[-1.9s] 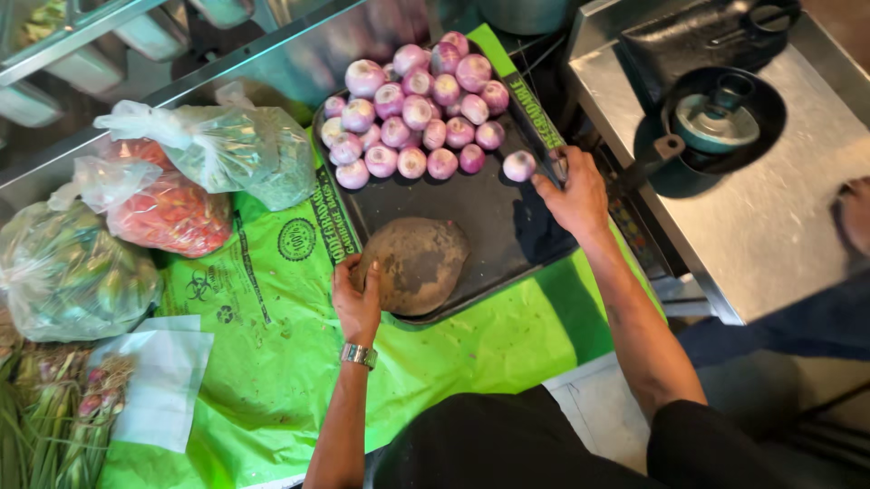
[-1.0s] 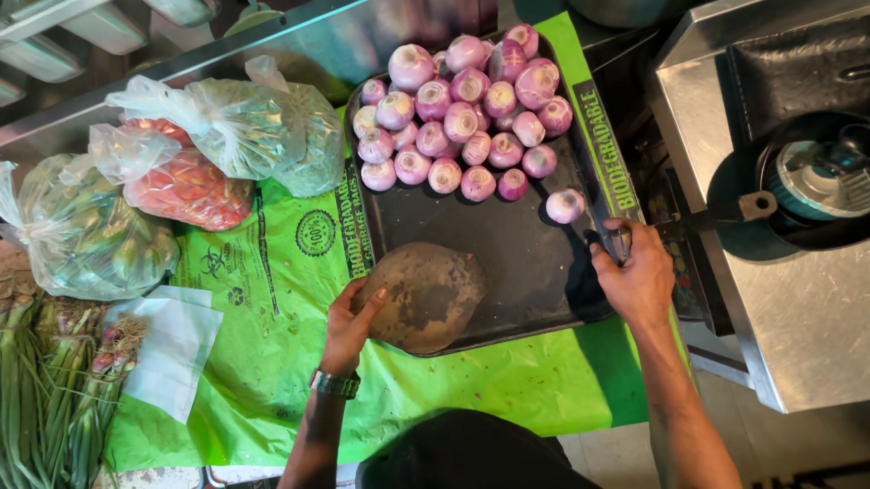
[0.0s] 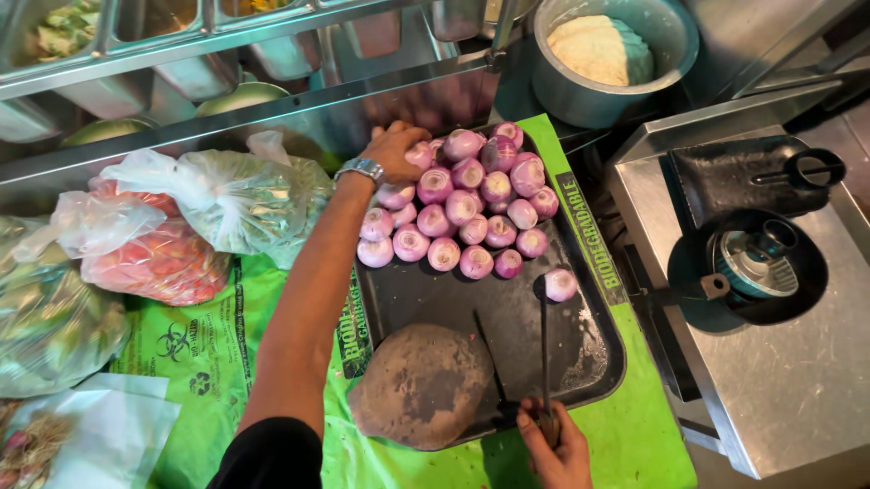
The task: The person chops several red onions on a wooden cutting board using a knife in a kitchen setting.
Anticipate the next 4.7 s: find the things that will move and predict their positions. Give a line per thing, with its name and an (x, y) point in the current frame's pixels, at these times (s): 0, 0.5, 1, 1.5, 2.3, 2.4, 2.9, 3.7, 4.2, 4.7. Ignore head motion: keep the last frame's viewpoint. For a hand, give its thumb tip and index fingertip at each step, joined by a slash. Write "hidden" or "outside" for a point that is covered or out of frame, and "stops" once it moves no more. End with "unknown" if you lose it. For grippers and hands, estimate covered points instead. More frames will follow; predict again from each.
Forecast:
kitchen knife: (545, 369) (513, 370) (426, 388) (423, 384) (430, 388) (428, 392) (430, 421) (414, 405) (424, 425) (466, 432)
peeled red onion: (417, 153) (393, 266) (407, 389) (410, 398) (406, 397) (405, 408) (405, 408) (401, 385) (401, 377) (400, 397)
left hand: (420, 173)/(427, 135) (401, 287)/(393, 236) (412, 403)/(394, 366) (415, 408)/(397, 377) (408, 398)/(398, 372) (397, 378)/(390, 357) (462, 325)/(461, 298) (402, 364)/(389, 331) (402, 396)/(388, 364) (412, 409)/(394, 377)
right hand: (523, 417)/(527, 402) (517, 422)/(517, 384) (446, 454)/(457, 411) (434, 436)/(450, 426) (433, 451)/(452, 447) (438, 455)/(455, 451) (436, 473)/(454, 466) (430, 449)/(440, 436) outside/(457, 482) outside/(505, 486)

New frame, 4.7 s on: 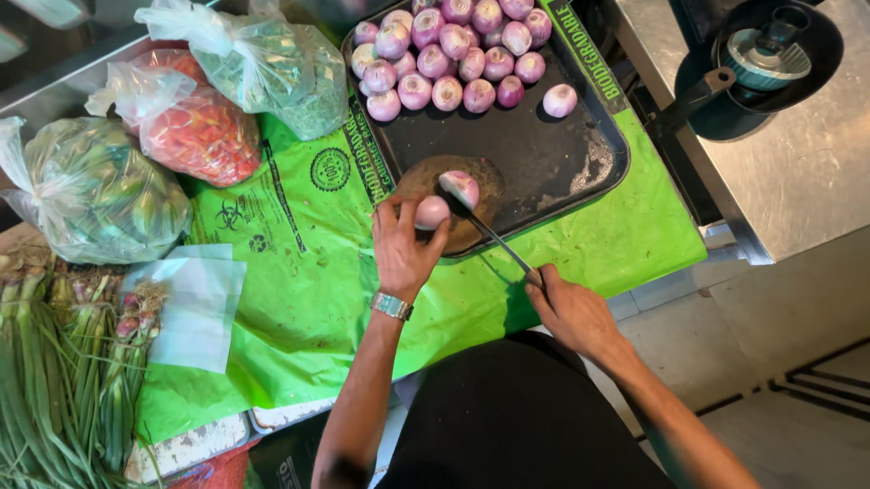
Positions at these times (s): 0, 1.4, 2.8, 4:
kitchen knife: (500, 242) (470, 239) (466, 232) (459, 233)
peeled red onion: (431, 212) (438, 223) (442, 223) (445, 229)
left hand: (445, 225)/(422, 196) (445, 243)/(448, 216) stops
right hand: (531, 288)/(543, 281) (499, 291)/(489, 250) (496, 291)/(489, 248) (487, 288)/(481, 247)

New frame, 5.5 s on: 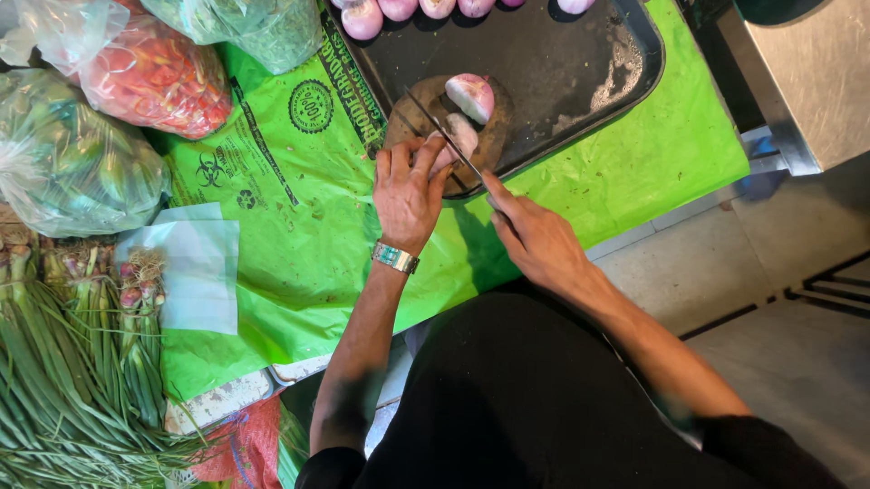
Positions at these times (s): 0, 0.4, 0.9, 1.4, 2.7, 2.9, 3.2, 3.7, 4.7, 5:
kitchen knife: (457, 149) (479, 184) (468, 174) (454, 152) (455, 157) (453, 147) (474, 182) (456, 156) (450, 147) (457, 160)
right hand: (495, 220)/(487, 171) (511, 250)/(504, 202) (496, 242)/(489, 195) (488, 219)/(481, 172) (492, 231)/(486, 181) (487, 223)/(481, 172) (502, 243)/(497, 196) (491, 234)/(485, 186) (486, 219)/(481, 169) (487, 231)/(482, 184)

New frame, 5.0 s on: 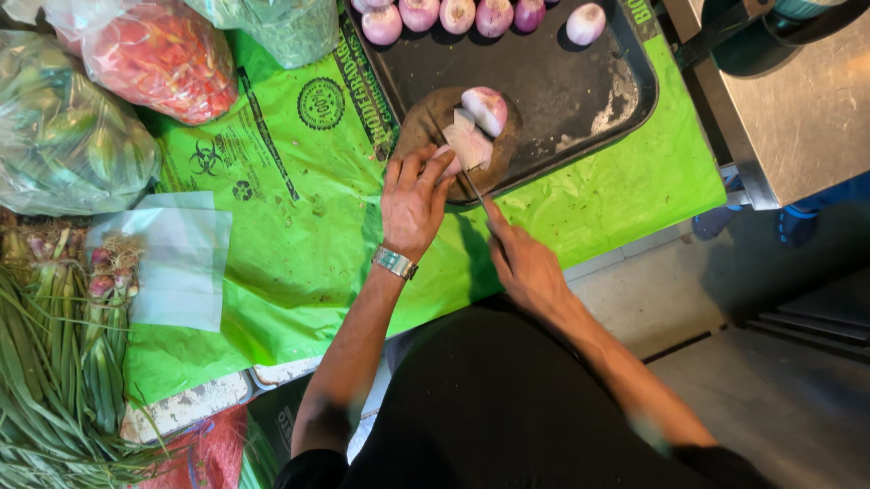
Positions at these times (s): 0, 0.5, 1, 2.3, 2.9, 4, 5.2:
kitchen knife: (468, 177) (458, 156) (475, 171) (460, 156) (475, 191) (469, 160) (477, 165)
left hand: (447, 179)/(448, 153) (449, 180)/(449, 154) (450, 180)/(450, 152) (453, 180)/(450, 154) (452, 184)/(452, 157) (463, 181)/(456, 150) (469, 185)/(464, 154)
right hand: (492, 246)/(491, 201) (489, 232)/(487, 186) (504, 243)/(503, 194) (488, 232)/(489, 182) (501, 257)/(498, 210) (501, 223)/(497, 177) (509, 234)/(502, 186)

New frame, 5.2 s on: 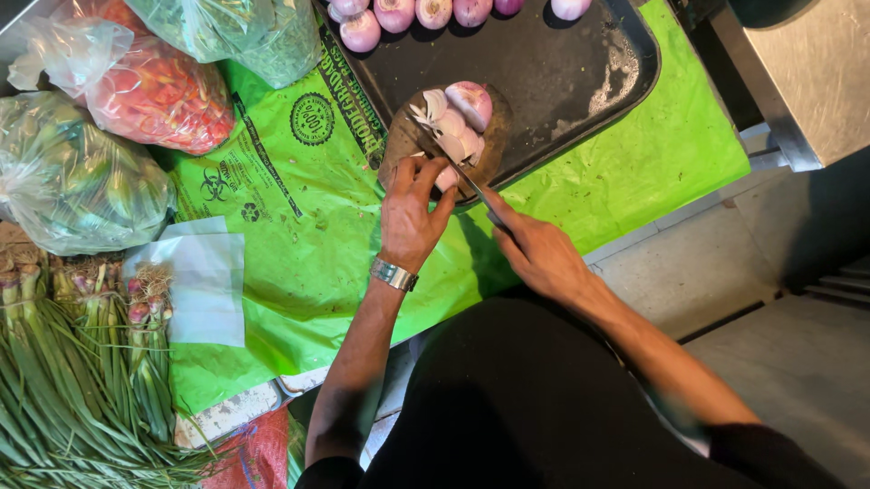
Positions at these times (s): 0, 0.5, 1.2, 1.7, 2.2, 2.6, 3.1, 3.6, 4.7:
kitchen knife: (459, 168) (457, 172) (468, 189) (470, 195) (468, 196) (458, 186) (444, 171) (454, 177) (459, 188)
right hand: (498, 236)/(488, 188) (499, 239)/(488, 193) (509, 260)/(502, 213) (506, 264)/(498, 217) (503, 266)/(496, 218) (494, 253)/(487, 205) (483, 235)/(473, 186) (493, 245)/(484, 196) (495, 252)/(487, 204)

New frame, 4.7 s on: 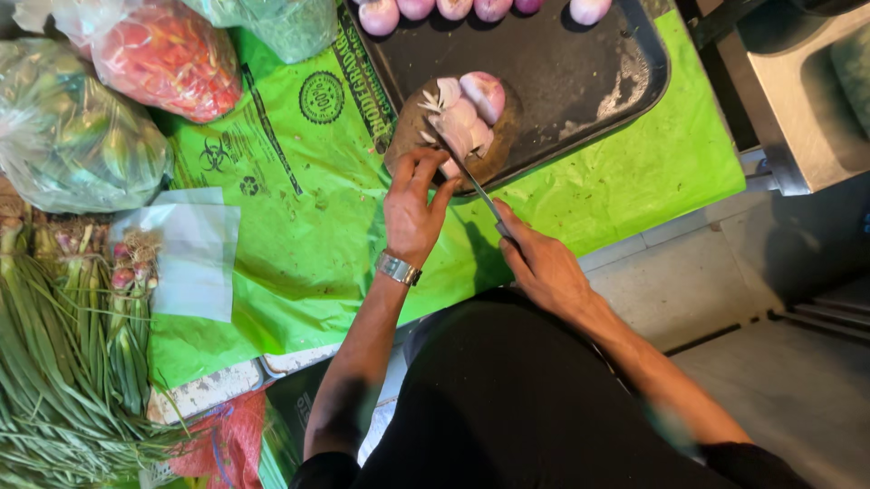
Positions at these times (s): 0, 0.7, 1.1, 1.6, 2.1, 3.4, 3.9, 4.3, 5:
kitchen knife: (472, 178) (459, 170) (473, 199) (448, 160) (469, 191) (473, 196) (486, 164) (492, 185) (531, 120)
peeled red onion: (457, 141) (449, 141) (448, 142) (449, 135) (450, 131) (451, 130) (461, 119) stops
red onion half: (484, 96) (484, 96) (484, 96) (484, 96) (484, 96) (484, 96) (484, 96) (527, 72) (415, 102)
left hand: (454, 179)/(443, 153) (448, 176)/(435, 154) (448, 177)/(436, 153) (445, 174)/(434, 153) (447, 171)/(435, 149) (446, 170)/(436, 152) (420, 134)/(412, 114) (551, 93)/(541, 22) (413, 96)/(409, 73)
right hand: (503, 244)/(499, 195) (494, 238)/(487, 189) (500, 258)/(494, 211) (486, 233)/(479, 182) (498, 254)/(491, 204) (506, 264)/(500, 216) (519, 236)/(514, 183) (521, 229)/(509, 183) (566, 180)/(559, 128)

